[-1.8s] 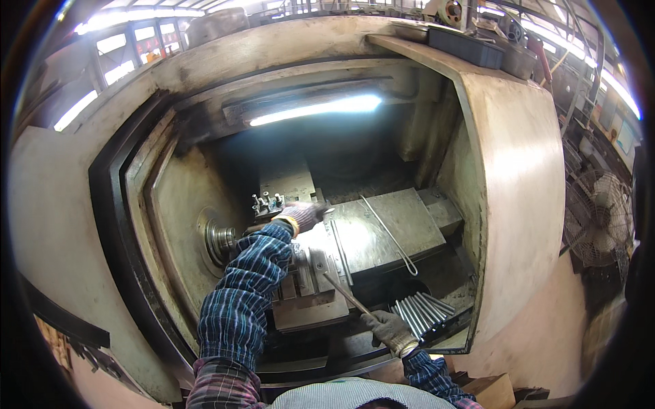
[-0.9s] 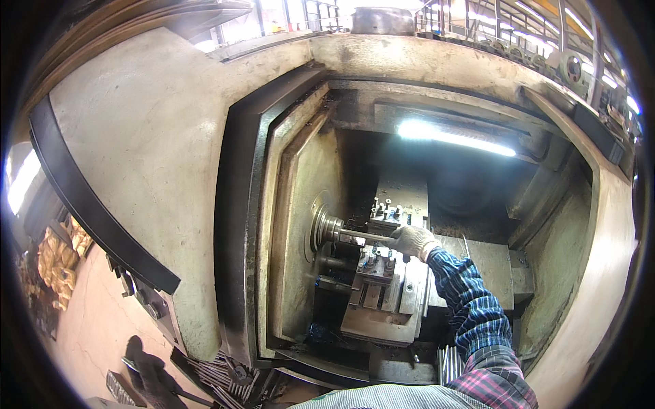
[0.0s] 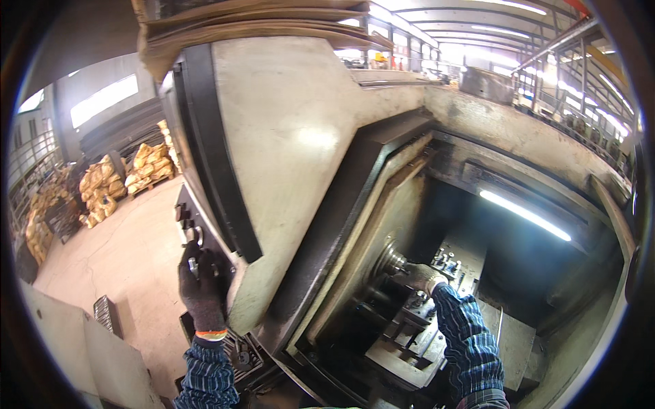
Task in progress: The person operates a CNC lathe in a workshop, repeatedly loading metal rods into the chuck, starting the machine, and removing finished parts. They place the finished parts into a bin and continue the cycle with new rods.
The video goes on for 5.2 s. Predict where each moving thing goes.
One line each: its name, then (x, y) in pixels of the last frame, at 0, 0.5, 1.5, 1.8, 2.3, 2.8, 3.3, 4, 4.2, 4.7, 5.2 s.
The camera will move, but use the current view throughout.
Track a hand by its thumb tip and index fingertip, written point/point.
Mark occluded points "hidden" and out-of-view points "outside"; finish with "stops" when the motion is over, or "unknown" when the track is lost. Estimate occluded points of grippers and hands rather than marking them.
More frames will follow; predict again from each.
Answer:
steel rod: (195, 272) (212, 278) (214, 380) (182, 403) hidden hidden hidden (95, 393) (98, 388) (89, 385) (88, 384)
left hand: (202, 257)/(193, 243) (219, 271)/(207, 257) (220, 380)/(219, 365) (185, 403)/(182, 391) unknown
right hand: (395, 279)/(404, 269) (392, 286)/(398, 262) (392, 281)/(405, 254) (347, 308)/(362, 278) outside unknown

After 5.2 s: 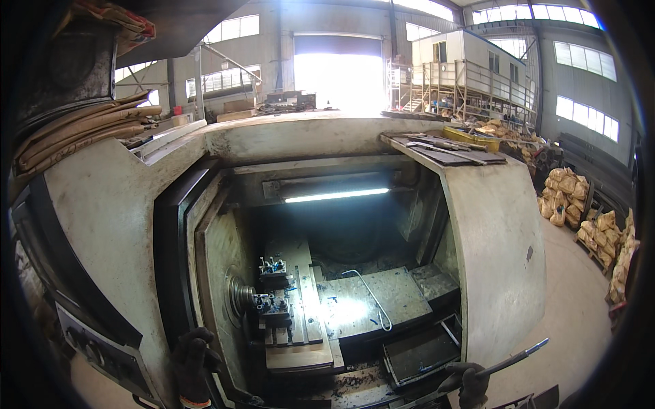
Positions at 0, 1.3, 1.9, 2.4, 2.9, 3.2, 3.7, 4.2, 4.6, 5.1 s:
steel rod: (481, 373) (484, 372) (481, 373) (474, 375) (477, 371) (476, 372) (455, 367) (320, 295) (287, 293) (286, 294)
steel rod: (257, 297) (257, 297) (257, 297) (257, 297) (256, 295) (290, 293) (324, 276) outside (115, 390) (120, 408)
left hand: (194, 339)/(204, 336) (199, 340)/(205, 335) (200, 340)/(206, 334) (308, 313)/(302, 304) (251, 292)/(244, 279) (298, 296)/(297, 295) (347, 268)/(340, 249) (129, 388)/(122, 368) (106, 364)/(95, 353) (107, 374)/(92, 365)
right hand: (470, 371)/(450, 366) (472, 369)/(450, 368) (469, 370)/(449, 369) (464, 370)/(447, 370) (464, 368)/(445, 367) (462, 372)/(447, 369) (442, 369)/(432, 364) (331, 309)/(343, 312) (307, 292)/(315, 287) (302, 301)/(314, 295)

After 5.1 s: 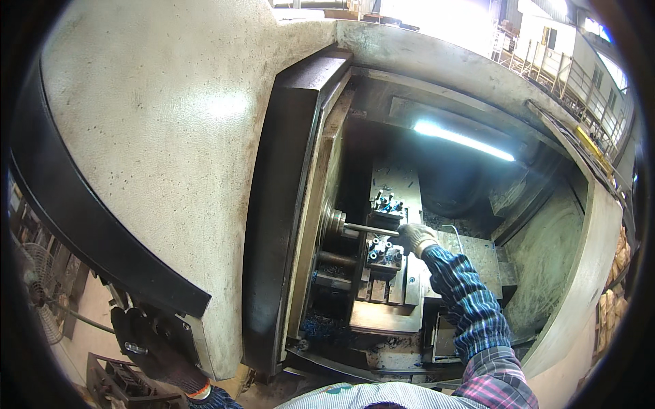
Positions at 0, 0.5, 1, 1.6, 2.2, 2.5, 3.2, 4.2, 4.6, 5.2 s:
steel rod: (377, 231) (364, 228) (348, 226) (345, 225) (348, 227) (359, 233) (359, 233) hidden hidden hidden
steel rod: (141, 351) (138, 351) (140, 347) (148, 352) (169, 363) (267, 383) outside outside outside outside
left hand: (134, 322)/(114, 309) (147, 318)/(124, 311) (143, 318)/(118, 308) (144, 325)/(132, 316) (169, 334)/(149, 322) (292, 373)/(278, 342) outside (546, 334)/(551, 326) (544, 330)/(545, 314) (541, 323)/(547, 308)
right hand: (389, 242)/(400, 239) (376, 238)/(379, 228) (354, 235)/(354, 226) (351, 239)/(341, 220) (343, 232)/(355, 212) (343, 302)/(348, 270) (459, 400)/(457, 386) outside outside outside

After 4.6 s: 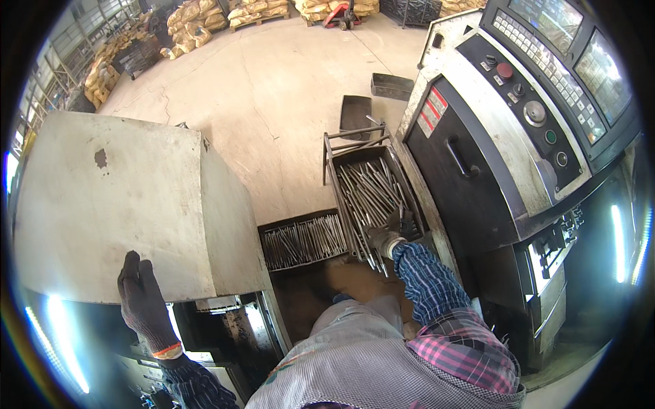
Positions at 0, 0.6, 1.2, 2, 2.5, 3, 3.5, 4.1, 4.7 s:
steel rod: hidden hidden (566, 216) (566, 216) (566, 216) (566, 216) (566, 216) (543, 203) (584, 255)
steel rod: hidden hidden hidden hidden (492, 346) (545, 279) (551, 269) (554, 310) (539, 319)
pair of steel rods: hidden hidden hidden (484, 347) (493, 343) (545, 274) (544, 263) stops
left hand: (142, 264)/(132, 257) (143, 255)/(132, 243) (150, 255)/(137, 245) (535, 243)/(531, 222) (578, 264)/(586, 261) (577, 251)/(583, 249) (585, 251)/(590, 244) (544, 203)/(545, 192) (583, 265)/(584, 263)
right hand: (377, 240)/(371, 229) (396, 270)/(394, 254) (474, 336)/(480, 334) (483, 343)/(491, 342) (484, 345)/(495, 347) (541, 278)/(548, 275) (550, 261)/(554, 268) (548, 310)/(556, 305) (535, 323)/(536, 319)

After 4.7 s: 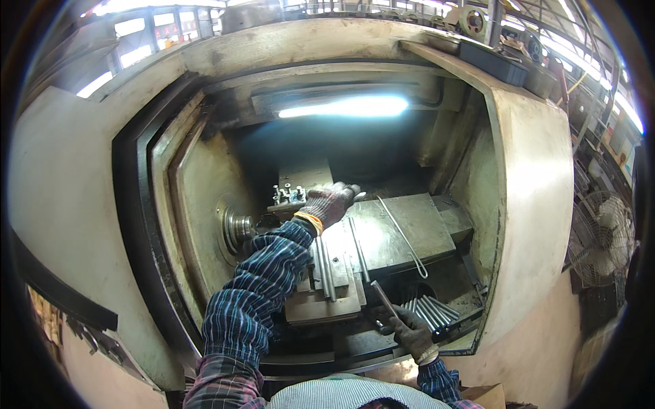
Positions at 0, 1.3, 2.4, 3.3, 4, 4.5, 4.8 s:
steel rod: (334, 201) (121, 376) (131, 359) (205, 400) outside hidden hidden
steel rod: (390, 307) (281, 222) (265, 219) (257, 226) hidden hidden hidden
left hand: (351, 198)/(351, 192) (113, 363)/(102, 352) (123, 346)/(107, 339) (205, 399)/(190, 390) outside unknown
right hand: (390, 320)/(388, 308) (290, 226)/(290, 219) (258, 244)/(264, 217) (251, 237)/(246, 205) outside outside unknown

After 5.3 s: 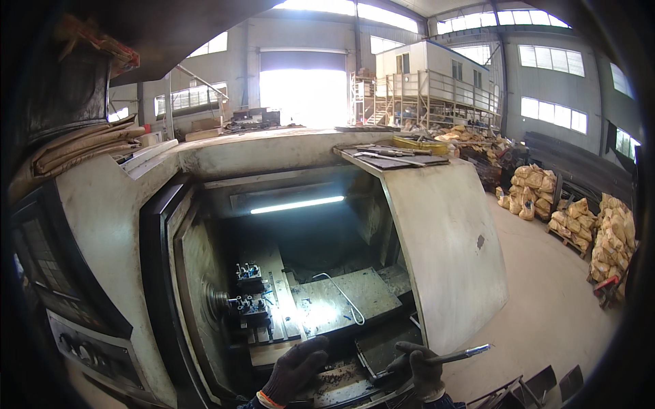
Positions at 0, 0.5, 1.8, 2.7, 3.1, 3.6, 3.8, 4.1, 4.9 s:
steel rod: (432, 361) (439, 348) (458, 336) (458, 335) (457, 335) (456, 335) (459, 336) (459, 336) (455, 341)
left hand: (324, 358)/(323, 341) (268, 339)/(263, 327) (189, 334)/(183, 326) (191, 333)/(184, 326) (191, 332)/(184, 325) (190, 332)/(184, 325) (190, 331)/(185, 325) (191, 332)/(185, 325) (212, 328)/(204, 319)
right hand: (415, 354)/(401, 346) (419, 339)/(402, 334) (457, 326)/(430, 333) (455, 325)/(427, 333) (452, 325)/(424, 331) (451, 326)/(424, 331) (456, 326)/(429, 334) (455, 326)/(429, 334) (451, 330)/(425, 337)

